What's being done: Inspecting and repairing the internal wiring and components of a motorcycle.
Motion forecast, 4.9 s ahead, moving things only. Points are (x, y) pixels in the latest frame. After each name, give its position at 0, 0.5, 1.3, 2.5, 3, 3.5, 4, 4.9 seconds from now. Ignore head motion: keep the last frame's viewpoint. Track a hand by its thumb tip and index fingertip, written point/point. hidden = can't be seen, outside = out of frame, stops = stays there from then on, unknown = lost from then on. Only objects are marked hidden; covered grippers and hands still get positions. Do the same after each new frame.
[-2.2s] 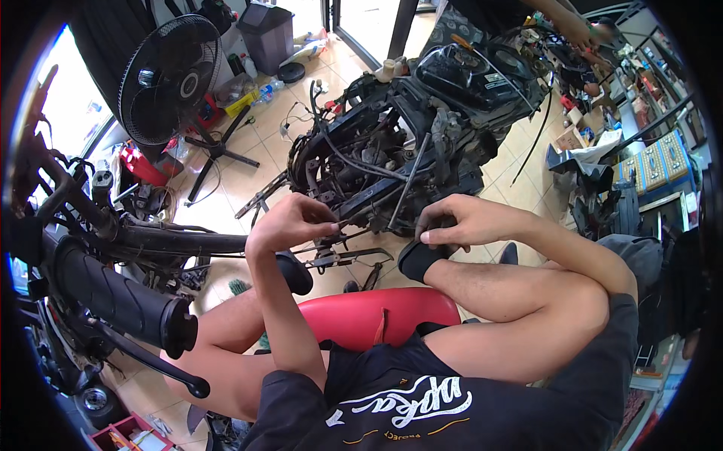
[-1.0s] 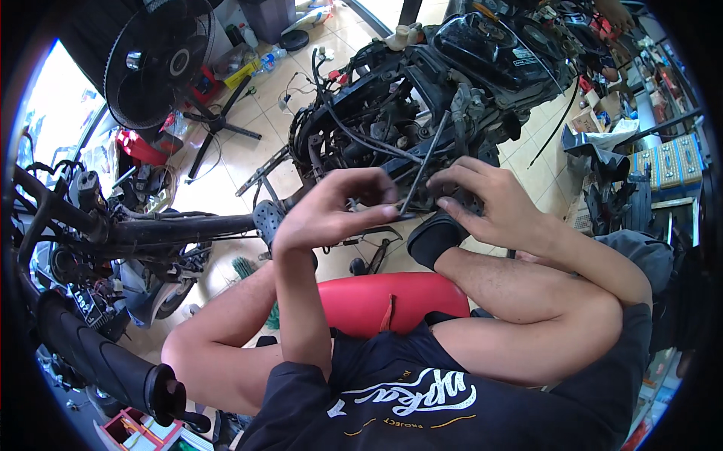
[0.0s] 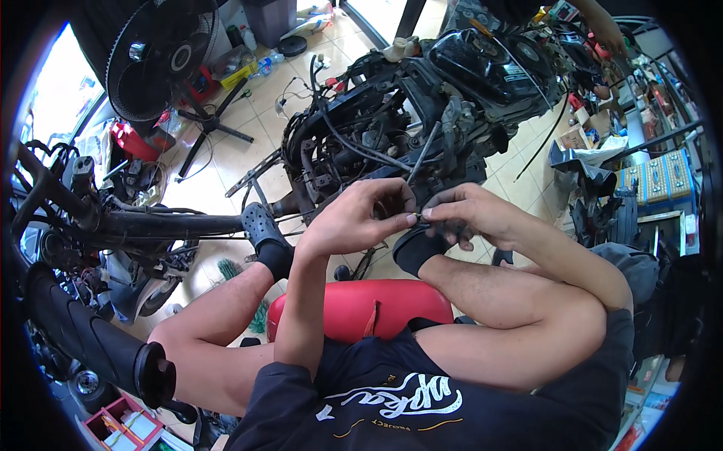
long screwdriver with yellow handle: (515, 60) (515, 60) (515, 60) (515, 60) (516, 60) (530, 73) (501, 181) (483, 165)
left hand: (417, 220)/(406, 211) (423, 221)/(412, 217) (418, 221)/(409, 215) (416, 223)/(409, 216) (294, 165)/(300, 161) (249, 182)/(252, 186) (475, 223)/(481, 219) (398, 126)/(432, 119)
right hand: (428, 212)/(426, 220) (440, 219)/(435, 201) (440, 220)/(435, 205) (455, 174)/(454, 177) (532, 92)/(538, 95) (544, 98)/(548, 96) (521, 184)/(518, 160) (517, 206)/(514, 179)

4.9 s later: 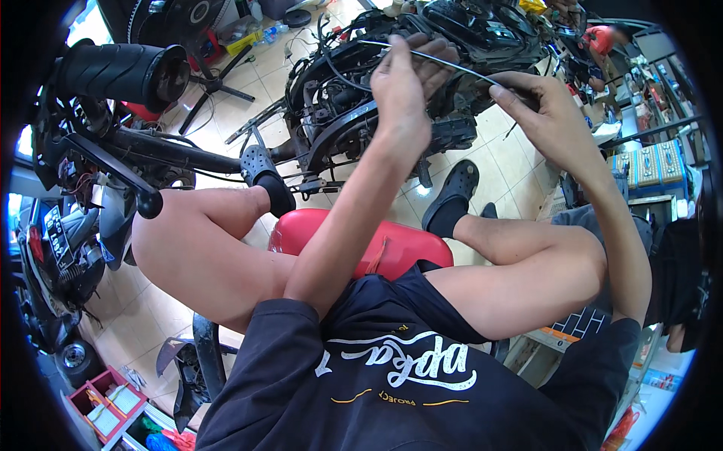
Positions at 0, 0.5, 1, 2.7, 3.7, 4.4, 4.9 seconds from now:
long screwdriver with yellow handle: (465, 70) (455, 77) (446, 59) (381, 71) (377, 68) stops
left hand: (394, 36)/(422, 39) (284, 78)/(298, 69) (304, 90)/(312, 90) (329, 85)/(333, 105) stops
right hand: (495, 92)/(493, 81) (486, 82)/(481, 75) (472, 60)/(462, 55) (396, 65)/(393, 64) (390, 60)/(388, 60) stops

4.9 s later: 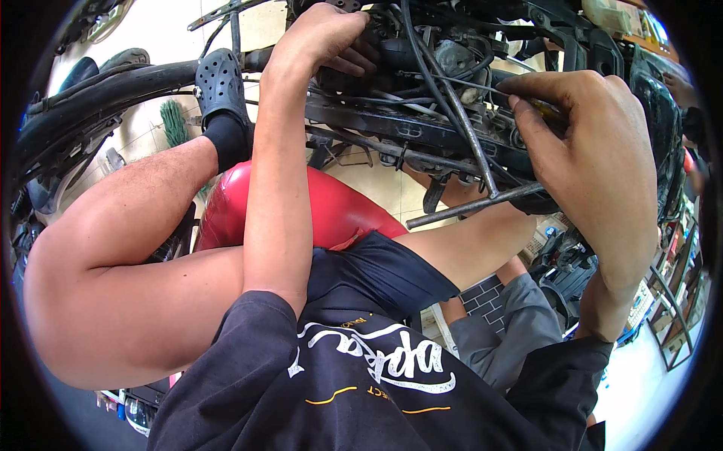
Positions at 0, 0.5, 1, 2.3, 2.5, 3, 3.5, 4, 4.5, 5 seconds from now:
long screwdriver with yellow handle: (488, 89) (475, 82) (500, 81) hidden hidden hidden hidden hidden hidden hidden
left hand: (376, 18)/(369, 34) (380, 27)/(375, 37) (383, 77)/(372, 73) (383, 79)/(359, 68) (381, 80)/(360, 67) (384, 77)/(363, 69) (385, 77)/(364, 70) stops
right hand: (528, 96)/(525, 74) (516, 101)/(503, 75) (525, 66)/(507, 25) (493, 78)/(508, 51) (493, 79)/(508, 53) (498, 78)/(504, 41) (491, 84)/(495, 34) (491, 82)/(489, 32) (501, 68)/(512, 42) (513, 74)/(526, 47)

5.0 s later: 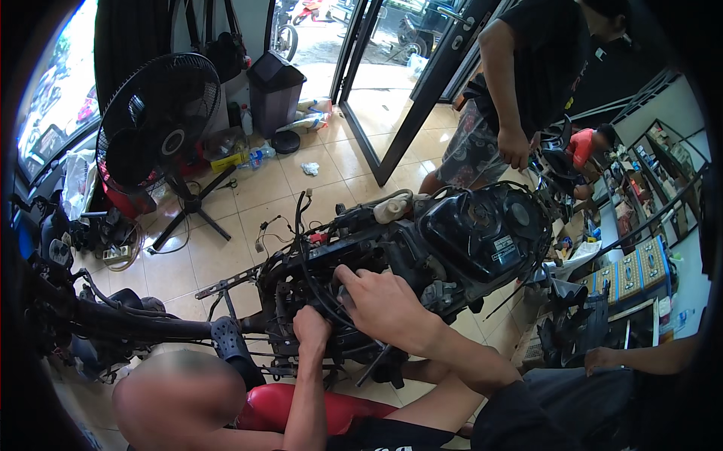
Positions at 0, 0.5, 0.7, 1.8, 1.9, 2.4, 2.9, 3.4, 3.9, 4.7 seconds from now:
right hand: (347, 295)/(350, 278) (355, 301)/(346, 277) (353, 300)/(341, 275) (353, 301)/(345, 277) (347, 300)/(342, 279) (341, 303)/(335, 279) (339, 307)/(325, 277) (350, 292)/(351, 274) (351, 282)/(355, 270) (352, 288)/(350, 266)

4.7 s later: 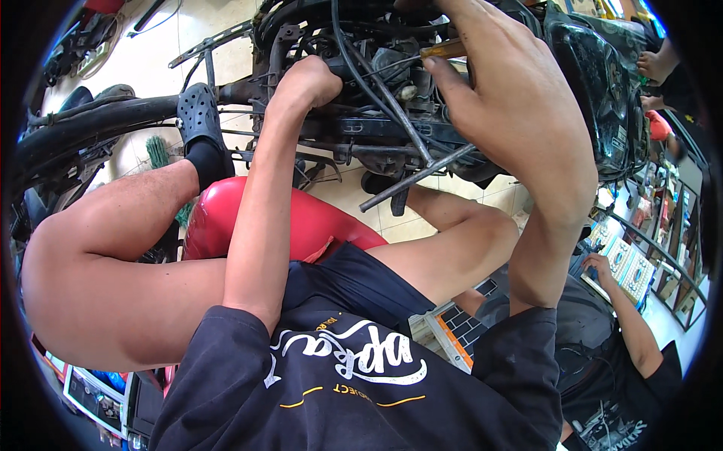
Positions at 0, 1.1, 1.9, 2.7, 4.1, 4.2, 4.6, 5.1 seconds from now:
left hand: (332, 85)/(328, 84) (330, 87)/(323, 80) (351, 80)/(328, 77) (349, 71)/(331, 67) (346, 76)/(330, 72) stops
right hand: (451, 36)/(455, 4) (447, 50)/(451, 35) (408, 48)/(422, 39) (402, 60)/(397, 11) (410, 66)/(411, 19) (406, 64)/(404, 12) (405, 76)/(401, 33) (400, 74)/(392, 32)

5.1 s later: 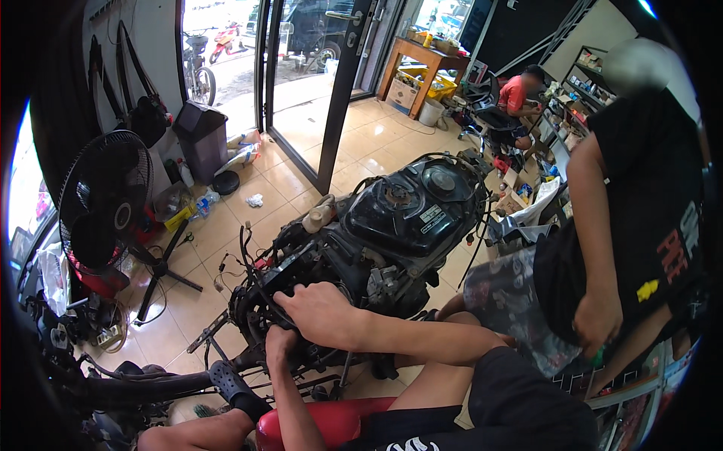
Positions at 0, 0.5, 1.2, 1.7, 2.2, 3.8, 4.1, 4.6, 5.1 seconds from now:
right hand: (304, 316)/(288, 300) (305, 315)/(284, 296) (303, 319)/(292, 304) (303, 314)/(281, 294) (302, 312)/(285, 289) (305, 302)/(297, 288) (308, 302)/(303, 290) stops

